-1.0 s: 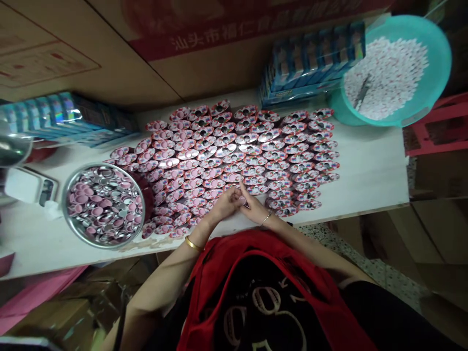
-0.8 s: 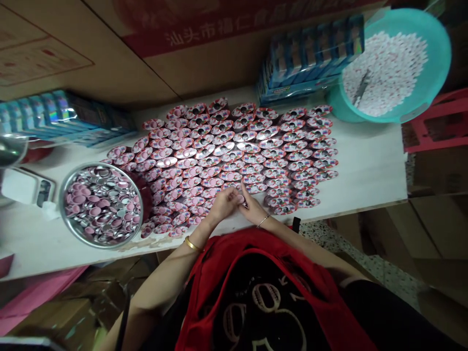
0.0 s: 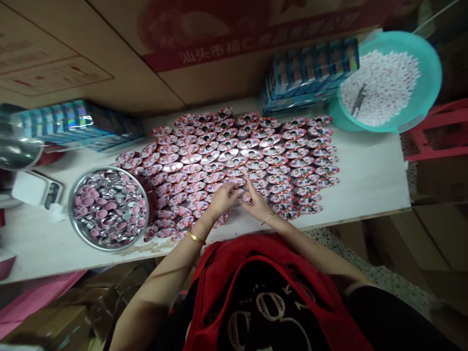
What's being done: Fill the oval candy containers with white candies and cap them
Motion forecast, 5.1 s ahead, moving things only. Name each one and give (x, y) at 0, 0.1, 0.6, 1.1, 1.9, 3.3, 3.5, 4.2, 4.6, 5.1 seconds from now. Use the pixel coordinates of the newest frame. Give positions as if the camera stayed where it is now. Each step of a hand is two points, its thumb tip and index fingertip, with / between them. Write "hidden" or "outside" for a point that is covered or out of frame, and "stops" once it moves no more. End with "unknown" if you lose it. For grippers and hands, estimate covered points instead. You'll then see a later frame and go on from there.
handful of pink and silver caps: (246, 198) (242, 197) (230, 182) (229, 184) (225, 173) (222, 164) (220, 163) (222, 158) (218, 157) (216, 153)
left hand: (240, 192)/(239, 191) (240, 194)/(239, 193) (211, 166)/(208, 168) (218, 166)/(214, 167) (211, 156)/(202, 161) (224, 159)/(221, 161) (218, 156)/(217, 161) (202, 138)/(201, 139) (206, 137)/(199, 139) (204, 132)/(203, 135)
right hand: (242, 201)/(245, 175) (239, 198)/(241, 171) (223, 167)/(225, 177) (224, 171)/(225, 164) (221, 161)/(222, 164) (219, 149)/(220, 158) (216, 147)/(215, 155) (220, 146)/(217, 153) (217, 146)/(215, 154) (214, 137)/(210, 147)

